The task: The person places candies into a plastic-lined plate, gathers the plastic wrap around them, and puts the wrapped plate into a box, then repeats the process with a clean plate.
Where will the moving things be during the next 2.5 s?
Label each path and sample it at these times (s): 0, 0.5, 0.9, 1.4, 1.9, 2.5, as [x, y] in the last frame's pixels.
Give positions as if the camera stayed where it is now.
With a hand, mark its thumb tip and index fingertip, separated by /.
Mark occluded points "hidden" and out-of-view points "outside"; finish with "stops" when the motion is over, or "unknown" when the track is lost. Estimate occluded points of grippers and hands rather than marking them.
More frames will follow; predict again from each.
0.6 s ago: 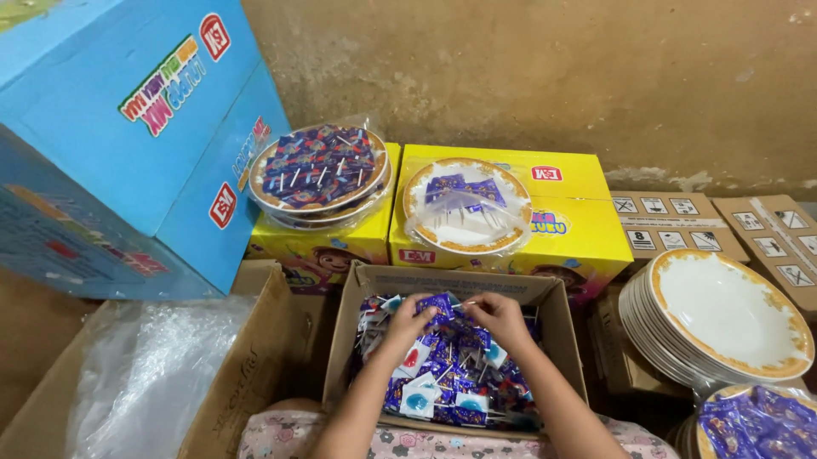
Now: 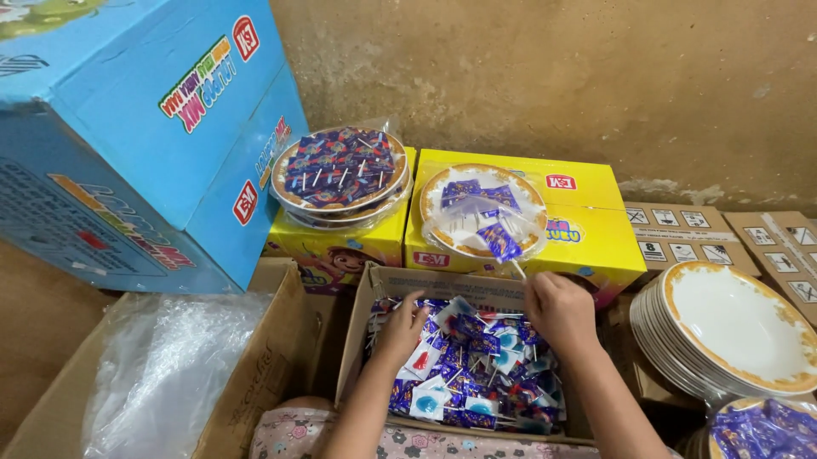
purple-wrapped lollipop: [500, 244] [485, 210] [482, 212] [474, 211] stops
left hand: [428, 309]/[423, 293] [435, 319]/[433, 311] [429, 329]/[432, 320] [420, 340]/[423, 337] [432, 323]/[437, 319] [441, 335]/[442, 333]
right hand: [526, 286]/[535, 298] [494, 230]/[496, 233] [475, 233]/[480, 231] [484, 333]/[483, 332] [493, 342]/[491, 332] [510, 350]/[514, 352]

